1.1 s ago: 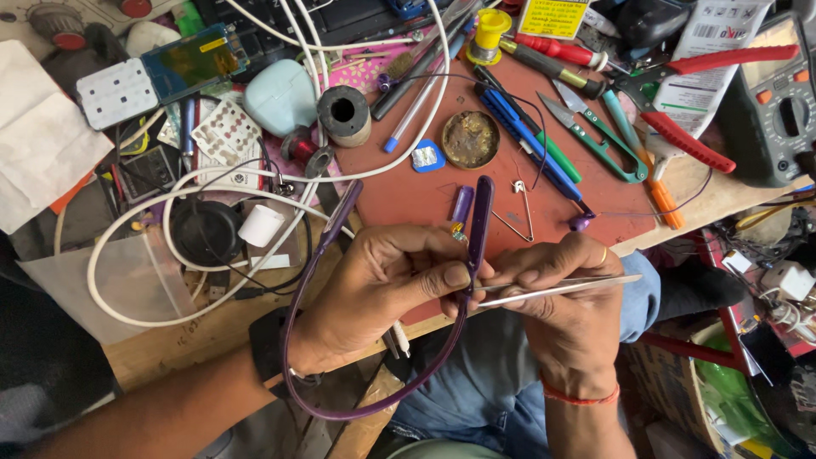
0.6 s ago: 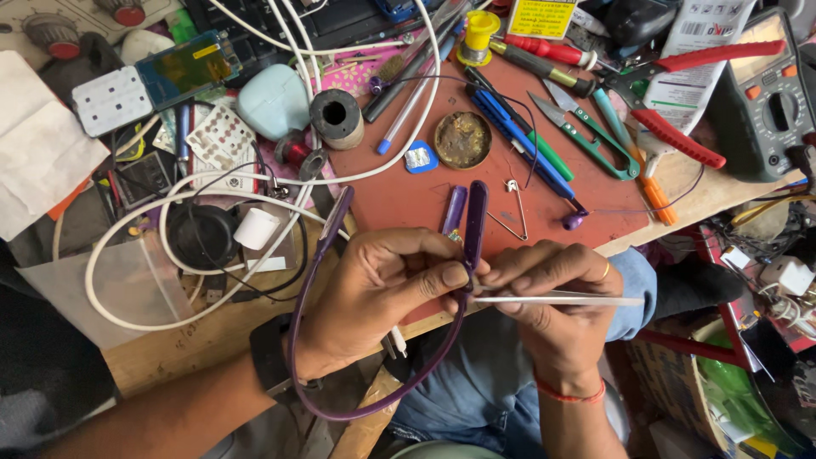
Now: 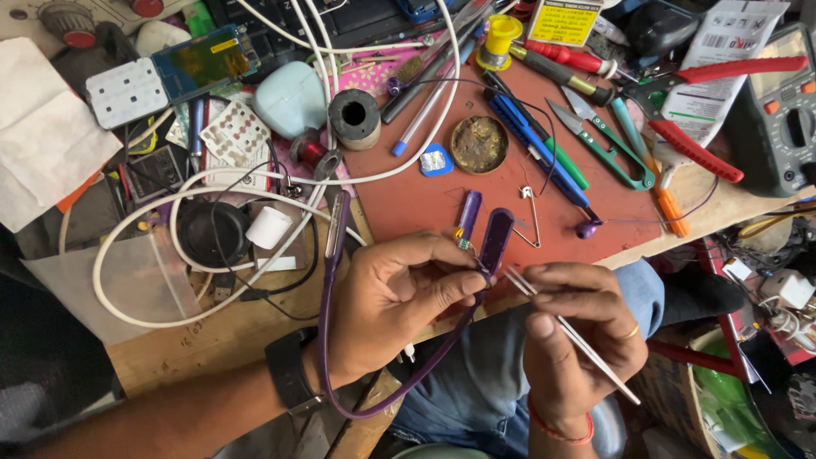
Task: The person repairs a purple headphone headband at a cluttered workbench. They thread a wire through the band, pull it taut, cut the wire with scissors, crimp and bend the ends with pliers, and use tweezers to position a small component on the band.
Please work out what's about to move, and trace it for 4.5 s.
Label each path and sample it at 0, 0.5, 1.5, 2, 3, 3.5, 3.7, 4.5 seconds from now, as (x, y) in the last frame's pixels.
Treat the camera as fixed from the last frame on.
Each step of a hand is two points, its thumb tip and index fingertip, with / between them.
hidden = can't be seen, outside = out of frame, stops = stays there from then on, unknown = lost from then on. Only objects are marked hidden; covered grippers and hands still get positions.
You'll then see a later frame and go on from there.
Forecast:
metal tweezers: (573, 335) (552, 353) (577, 348) (540, 355) (542, 349) (535, 353) (537, 352) (554, 356)
left hand: (475, 284)/(482, 274) (475, 288)/(481, 279) (468, 282)/(471, 272) (461, 286)/(466, 271) (455, 285)/(464, 268) (454, 287)/(462, 277) (458, 289)/(461, 282) (464, 304)/(466, 291)
right hand: (539, 315)/(548, 306) (508, 292)/(518, 283) (603, 355)/(583, 298) (504, 341)/(529, 342) (506, 335)/(523, 331) (503, 333)/(522, 334) (505, 334)/(522, 334) (527, 347)/(535, 339)

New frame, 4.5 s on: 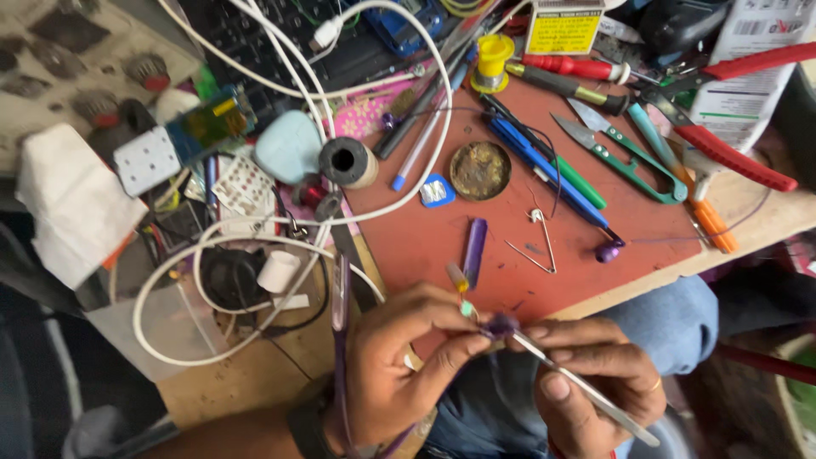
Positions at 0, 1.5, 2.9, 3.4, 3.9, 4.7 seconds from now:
purple headphone neckband: (490, 339) (459, 375) (455, 361) (444, 384) (446, 366) (449, 369)
metal tweezers: (584, 386) (531, 392) (554, 398) (578, 399) (579, 387) (556, 426)
left hand: (477, 335)/(478, 322) (447, 330)/(462, 318) (452, 332)/(455, 329) (447, 337)/(458, 326) (452, 338)/(464, 328) (448, 338)/(454, 332)
right hand: (552, 377)/(563, 367) (498, 361)/(526, 381) (496, 358)/(528, 361) (503, 367)/(527, 367) (505, 369)/(523, 362) (491, 366)/(521, 376)

